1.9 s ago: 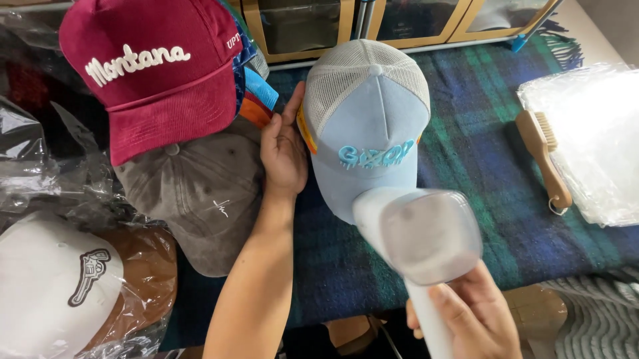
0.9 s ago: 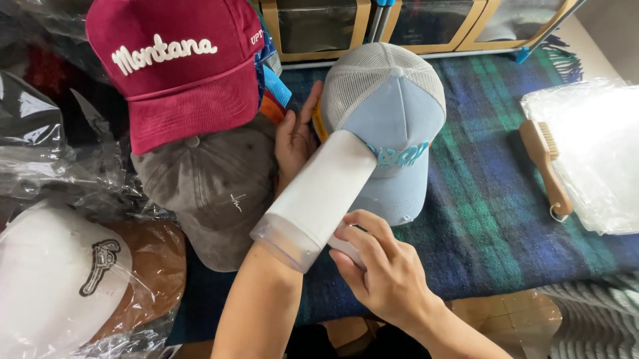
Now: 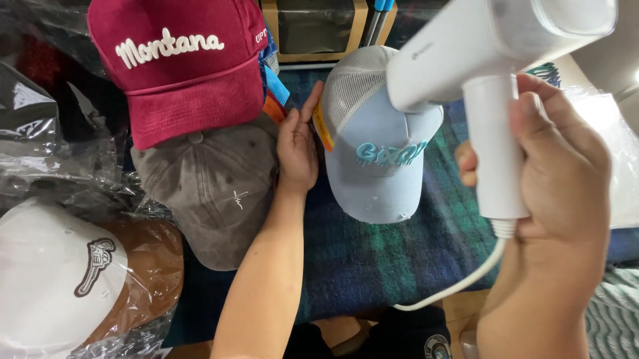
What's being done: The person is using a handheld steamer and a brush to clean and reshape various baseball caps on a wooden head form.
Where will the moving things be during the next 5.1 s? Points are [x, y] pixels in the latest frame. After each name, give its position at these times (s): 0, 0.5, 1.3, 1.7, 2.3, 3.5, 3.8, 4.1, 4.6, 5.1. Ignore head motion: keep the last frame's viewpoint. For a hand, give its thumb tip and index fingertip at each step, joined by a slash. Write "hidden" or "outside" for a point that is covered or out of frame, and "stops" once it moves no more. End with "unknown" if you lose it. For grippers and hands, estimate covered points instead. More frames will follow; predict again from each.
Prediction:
white handheld steamer: [489, 55] [560, 158] [481, 116] [482, 124] stops
wooden brush: [538, 166] [538, 166] [538, 166] [538, 166] [538, 166] [496, 116] [435, 177] [432, 188] [468, 114] [458, 128]
light blue mesh trucker cap: [379, 138] [379, 138] [379, 138] [379, 138] [415, 134] [394, 117] [396, 122] [397, 123] [402, 120] [395, 117]
left hand: [292, 111]/[320, 85] [295, 112]/[321, 85] [309, 117]/[320, 84] [319, 114]/[317, 86] [360, 209]/[326, 178] [317, 145]/[301, 125] [321, 148]/[305, 127] [321, 149]/[304, 127] [323, 151]/[306, 129] [316, 150]/[302, 131]
right hand: [515, 101]/[506, 90] [542, 213]/[508, 194] [457, 138]/[461, 138] [489, 138]/[491, 141] [479, 139]/[481, 145] [502, 137]/[522, 114] [432, 180]/[445, 161] [435, 179]/[438, 168] [477, 112]/[476, 103] [479, 122]/[467, 130]

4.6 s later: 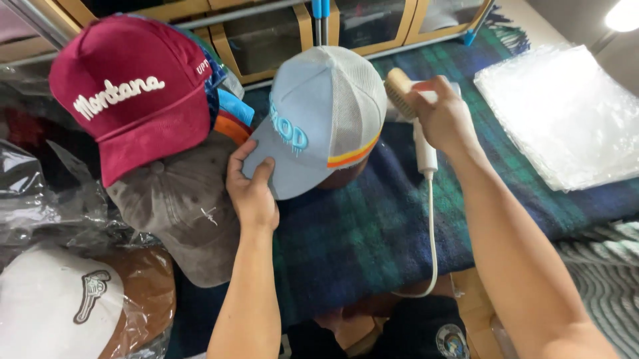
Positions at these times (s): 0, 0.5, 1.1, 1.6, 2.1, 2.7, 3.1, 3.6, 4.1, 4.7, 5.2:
wooden brush: [407, 98] [398, 113] [387, 57] [427, 159] [453, 144] [434, 56] [318, 130] [342, 156] [312, 101] [263, 136] [259, 93]
light blue mesh trucker cap: [319, 118] [317, 116] [318, 119] [324, 130] [325, 127] [322, 112] [320, 102] [322, 112] [308, 117] [301, 83] [316, 135]
wooden head form: [344, 177] [344, 177] [344, 177] [319, 178] [294, 179] [308, 168] [311, 175] [315, 179] [318, 177] [315, 179] [311, 179]
left hand: [272, 158]/[255, 140] [268, 158]/[254, 143] [268, 159]/[253, 143] [352, 222]/[319, 185] [366, 203]/[355, 177] [331, 167]/[260, 117] [331, 174]/[264, 119] [322, 171]/[264, 116] [320, 168]/[260, 116] [322, 171]/[256, 119] [318, 171]/[246, 118]
right hand: [414, 95]/[413, 86] [414, 104]/[409, 113] [398, 52]/[394, 57] [427, 152]/[418, 149] [426, 141]/[431, 130] [412, 81]/[437, 58] [328, 147]/[321, 109] [348, 172]/[352, 142] [333, 119]/[326, 77] [298, 140]/[278, 124] [264, 87]/[260, 97]

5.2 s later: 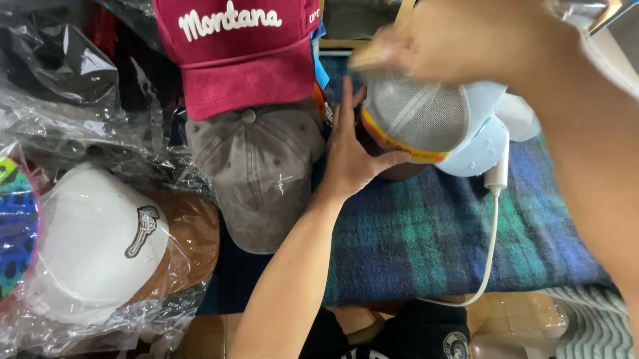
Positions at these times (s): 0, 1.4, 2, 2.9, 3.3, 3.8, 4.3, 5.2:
wooden brush: [379, 56] [430, 70] [426, 172] [430, 167] [523, 161] [562, 156] [602, 203] [602, 203]
light blue mesh trucker cap: [434, 118] [422, 108] [440, 95] [441, 92] [443, 94] [441, 98] [446, 75] [493, 185]
wooden head form: [394, 163] [400, 164] [382, 147] [383, 144] [412, 157] [414, 161] [425, 143] [621, 148]
left hand: [410, 156]/[346, 80] [407, 157]/[365, 85] [402, 158]/[367, 80] [404, 152]/[367, 79] [400, 154]/[371, 76] [381, 135]/[368, 80] [379, 118]/[357, 72] [455, 216]/[430, 133]
right hand: [386, 50]/[366, 61] [444, 101]/[426, 59] [445, 174]/[446, 155] [440, 176]/[459, 168] [502, 167]/[513, 144] [550, 164]/[554, 152] [538, 120]/[531, 116] [544, 256]/[545, 252]

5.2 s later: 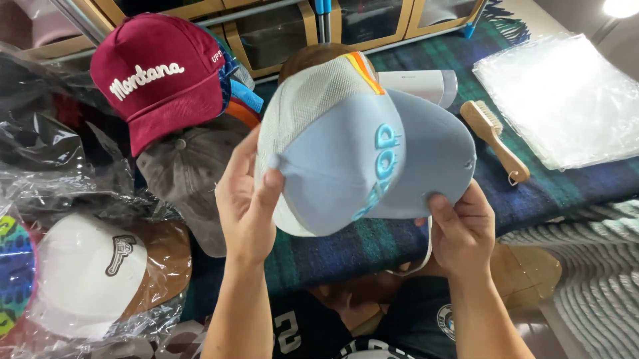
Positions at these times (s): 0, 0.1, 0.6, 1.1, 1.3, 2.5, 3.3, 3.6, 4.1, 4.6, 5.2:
light blue mesh trucker cap: [354, 148] [360, 152] [350, 192] [359, 178] [375, 155] [154, 84] [156, 96] stops
wooden head form: [319, 58] [319, 58] [319, 58] [319, 58] [319, 58] [319, 58] [319, 58] [333, 110] [316, 113] [329, 100] [329, 100]
left hand: [274, 172]/[268, 119] [280, 190]/[287, 136] [300, 213]/[304, 202] [271, 197]/[266, 154] [379, 254]/[373, 245] [140, 134]/[156, 116] [323, 117]/[272, 74] [322, 139]/[286, 104] [316, 142]/[301, 114] [544, 227]/[541, 178] outside
right hand: [435, 198]/[437, 194] [437, 198]/[439, 196] [434, 208]/[432, 199] [451, 204]/[422, 188] [443, 208]/[412, 163] [339, 241]/[326, 225] [341, 245]/[330, 230] [341, 249]/[329, 236] [492, 267]/[484, 255] outside outside

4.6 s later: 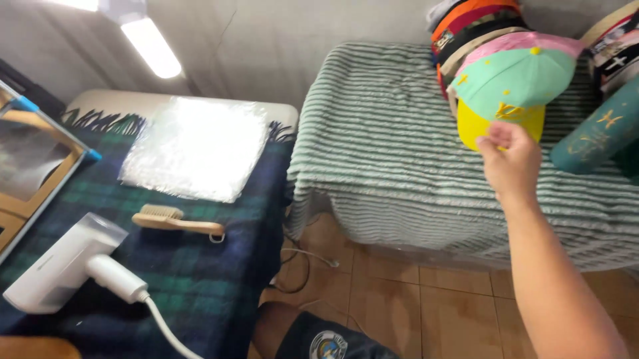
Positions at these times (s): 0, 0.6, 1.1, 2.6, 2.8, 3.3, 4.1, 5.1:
wooden brush: [177, 222] [177, 222] [177, 222] [177, 222] [177, 222] [177, 222] [177, 222] [126, 218]
mint green cap with yellow brim: [509, 90] [484, 91] [470, 89] outside outside outside outside outside
left hand: [158, 341]/[112, 314] [413, 192]/[399, 155] [404, 140]/[384, 132] outside outside outside outside outside
right hand: [476, 139]/[489, 125] [465, 135]/[530, 108] [490, 128]/[491, 122] [153, 341]/[133, 315] outside/[62, 333] outside outside [136, 246]/[106, 235]

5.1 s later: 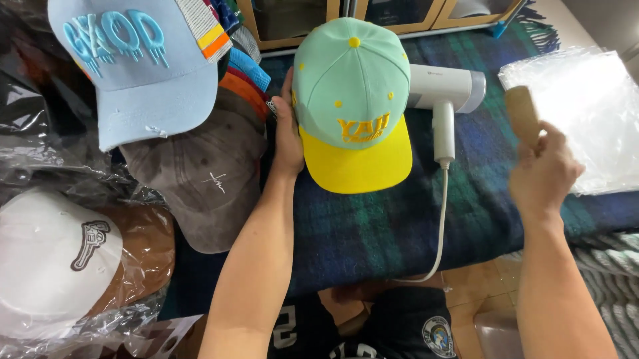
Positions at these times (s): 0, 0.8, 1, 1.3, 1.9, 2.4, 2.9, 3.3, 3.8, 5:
wooden brush: [527, 125] [439, 121] [424, 140] [427, 132] [434, 132] [351, 148] [391, 151] [438, 96] [358, 49] [448, 98]
left hand: [272, 100]/[293, 69] [274, 100]/[298, 73] [275, 99]/[299, 73] [275, 99]/[297, 73] [290, 94]/[292, 65] [249, 93]/[299, 64] [282, 93]/[297, 60] [295, 99]/[295, 59] [263, 98]/[296, 60] [255, 96]/[303, 59]
right hand: [529, 154]/[536, 126] [441, 115]/[443, 114] [419, 134]/[428, 136] [425, 126]/[435, 125] [432, 131]/[445, 125] [327, 137]/[322, 143] [382, 174]/[405, 149] [433, 120]/[451, 111] [358, 59]/[413, 69] [462, 97]/[464, 92]

